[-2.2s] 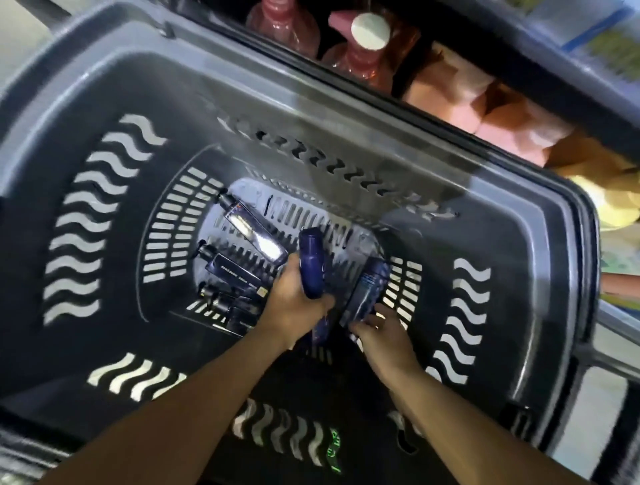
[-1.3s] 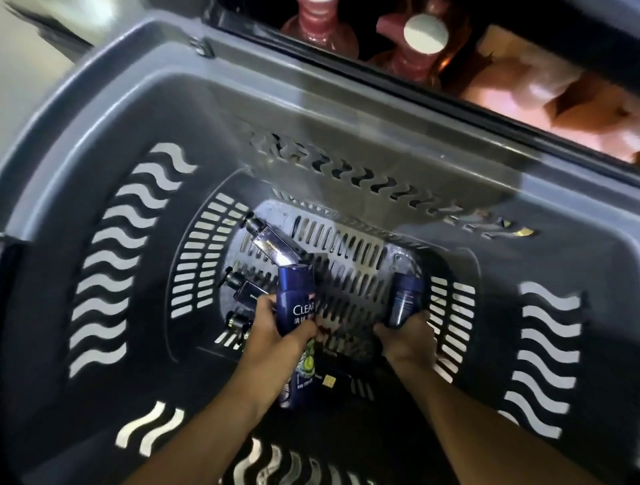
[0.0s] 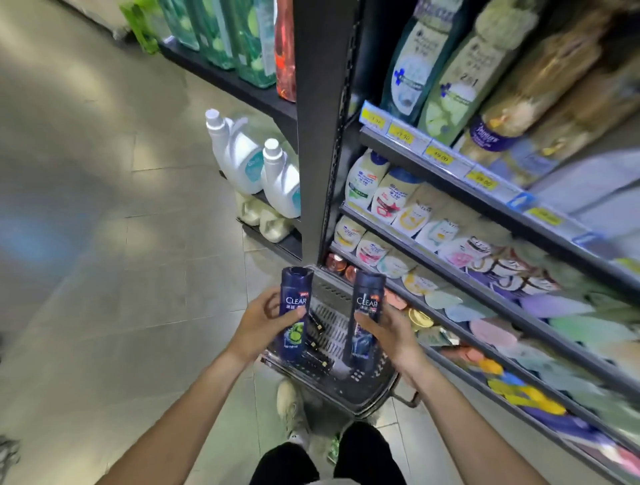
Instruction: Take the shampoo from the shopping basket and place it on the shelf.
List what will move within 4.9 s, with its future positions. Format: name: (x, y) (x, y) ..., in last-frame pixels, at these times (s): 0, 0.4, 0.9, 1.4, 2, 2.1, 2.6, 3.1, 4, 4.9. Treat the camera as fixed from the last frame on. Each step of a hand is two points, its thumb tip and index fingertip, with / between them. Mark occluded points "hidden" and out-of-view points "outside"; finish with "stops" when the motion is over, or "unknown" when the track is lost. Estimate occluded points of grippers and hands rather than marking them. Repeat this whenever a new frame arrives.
navy Clear shampoo bottle with green lime label: (294, 313) (329, 317) outside hidden hidden hidden hidden hidden hidden hidden
navy Clear shampoo bottle with blue label: (364, 319) (443, 368) outside hidden hidden hidden hidden hidden hidden hidden
left hand: (303, 315)/(296, 294) (344, 325)/(339, 294) outside unknown
right hand: (349, 311)/(356, 304) (437, 356)/(428, 343) outside unknown

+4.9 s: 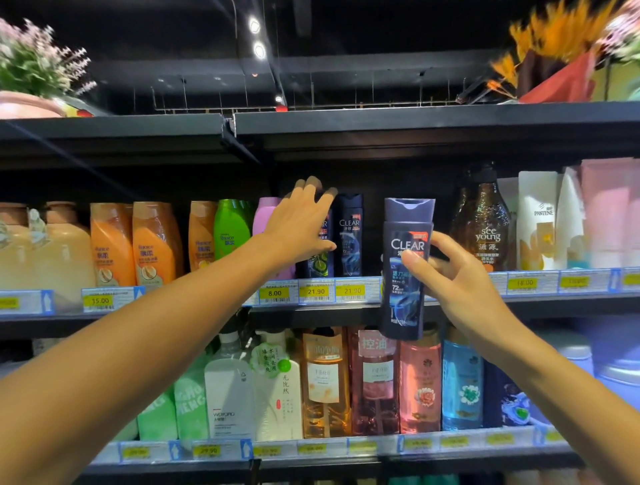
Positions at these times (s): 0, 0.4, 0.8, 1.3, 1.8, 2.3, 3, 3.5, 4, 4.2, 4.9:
navy Clear shampoo bottle with blue label: (406, 269) (380, 212) (355, 226) (364, 235) (356, 235) (351, 234) (356, 234) hidden hidden hidden hidden
left hand: (338, 241)/(331, 187) (311, 226)/(308, 182) (282, 303)/(286, 279) (279, 302)/(282, 278) (278, 300)/(282, 278) (278, 302)/(285, 280) outside/(132, 456) unknown
right hand: (410, 255)/(403, 231) (381, 211)/(381, 181) (353, 217)/(355, 203) (359, 241)/(364, 225) (355, 259)/(365, 256) (351, 260)/(365, 258) outside/(214, 461) unknown

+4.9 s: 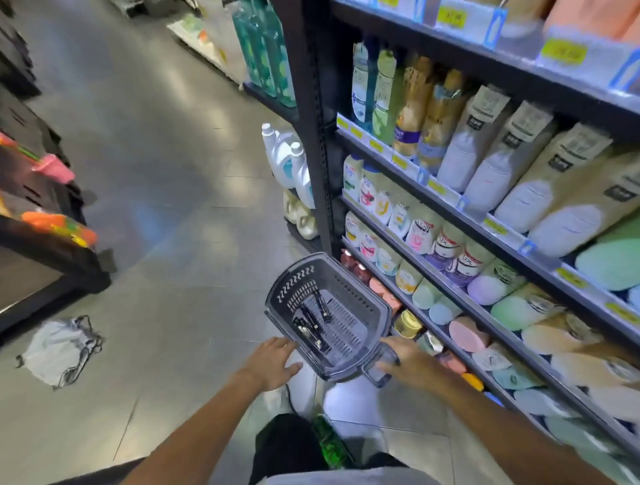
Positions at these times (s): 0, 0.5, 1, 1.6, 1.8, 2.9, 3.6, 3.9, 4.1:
black and gold pump shampoo bottle: (323, 307) (323, 307) (323, 307) (323, 307) (322, 304) (340, 314) (326, 277) (325, 268) (331, 271)
black and gold pump shampoo bottle: (310, 318) (310, 318) (310, 318) (310, 318) (310, 318) (313, 315) (283, 268) (272, 241) (280, 239)
left hand: (305, 361)/(297, 341) (274, 299)/(281, 290) (300, 308)/(302, 301) (311, 311)/(309, 307) (312, 309)/(309, 306) (315, 309)/(310, 307) (286, 265)/(281, 255) (274, 240)/(272, 228) (281, 239)/(282, 225)
right hand: (381, 367)/(381, 342) (332, 319)/(347, 314) (323, 322)/(329, 315) (317, 312)/(325, 308) (319, 310)/(325, 308) (335, 318)/(337, 314) (318, 284)/(323, 279) (315, 274)/(322, 269) (318, 276)/(329, 280)

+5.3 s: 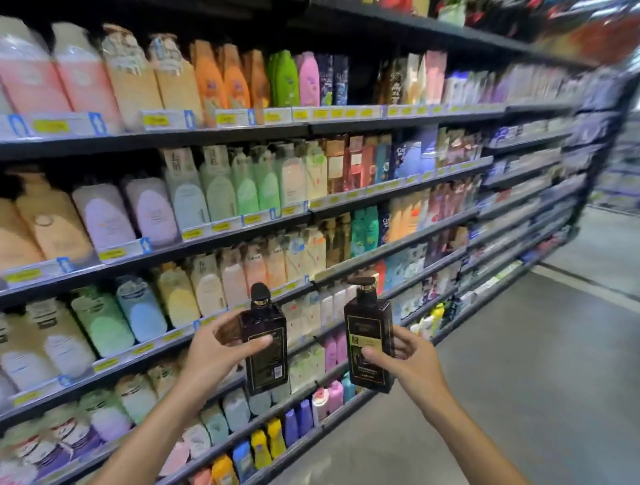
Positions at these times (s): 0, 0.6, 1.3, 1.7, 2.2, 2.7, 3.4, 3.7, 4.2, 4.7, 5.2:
black and gold pump shampoo bottle: (369, 340) (431, 221) (464, 164) (440, 142) (430, 95) (396, 71) (363, 89) (362, 90) (353, 91) (370, 87) (370, 87)
black and gold pump shampoo bottle: (264, 344) (359, 217) (420, 159) (405, 142) (386, 121) (377, 116) (374, 121) (378, 118) (380, 121) (376, 121) (392, 100)
left hand: (272, 344)/(260, 314) (364, 216)/(356, 199) (424, 156)/(415, 142) (411, 138)/(398, 124) (389, 118)/(384, 102) (383, 112)/(372, 95) (379, 120)/(370, 106) (385, 113)/(370, 101) (386, 117)/(374, 104) (381, 116)/(370, 104) (393, 92)/(387, 86)
right hand: (365, 355)/(371, 331) (429, 235)/(434, 220) (460, 175)/(461, 166) (435, 151)/(431, 144) (421, 107)/(418, 95) (387, 79)/(383, 66) (356, 95)/(351, 94) (356, 100)/(357, 103) (350, 99)/(344, 97) (369, 83)/(365, 77) (394, 121)/(395, 89)

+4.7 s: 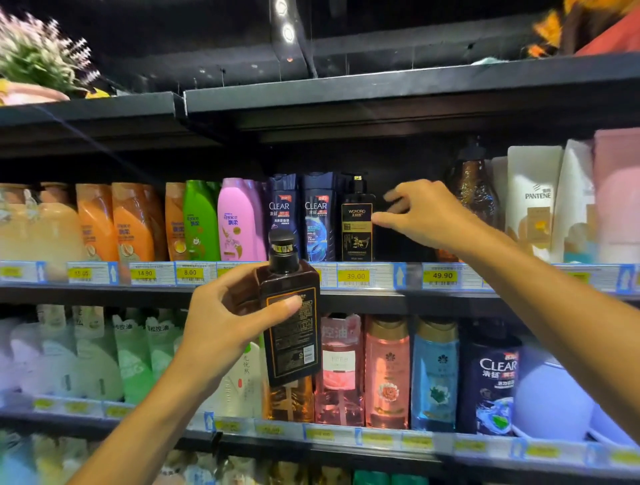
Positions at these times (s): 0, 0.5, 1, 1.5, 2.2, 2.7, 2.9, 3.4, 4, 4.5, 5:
black and gold pump shampoo bottle: (290, 316) (351, 270) (370, 257) (377, 232) (389, 182) (393, 224) (396, 224) stops
left hand: (299, 310)/(287, 275) (357, 251)/(342, 234) (362, 220)/(366, 213) (365, 218)/(356, 191) (372, 196)/(352, 143) (335, 271)/(336, 263) (333, 273)/(336, 261) (334, 276)/(337, 260) (334, 274)/(337, 261) (332, 274)/(335, 261) (322, 279)/(324, 250)
right hand: (373, 214)/(387, 200) (329, 331)/(371, 243) (390, 294)/(379, 235) (427, 251)/(408, 231) (398, 171)/(402, 118) (398, 210)/(399, 180) (402, 212)/(406, 188) (398, 226)/(418, 197) (394, 222)/(407, 194) (391, 221)/(403, 186) (364, 248)/(364, 204)

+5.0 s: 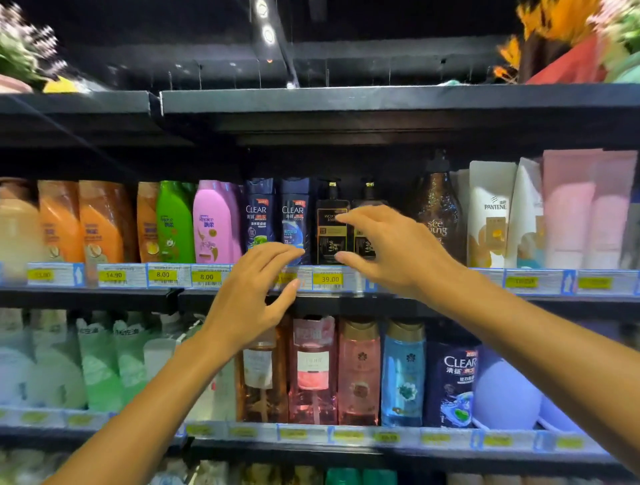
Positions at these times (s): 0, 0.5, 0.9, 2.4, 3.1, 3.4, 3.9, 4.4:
left hand: (297, 283)/(300, 254) outside/(75, 432) unknown
right hand: (337, 253)/(338, 210) outside/(170, 423) outside outside outside outside outside outside

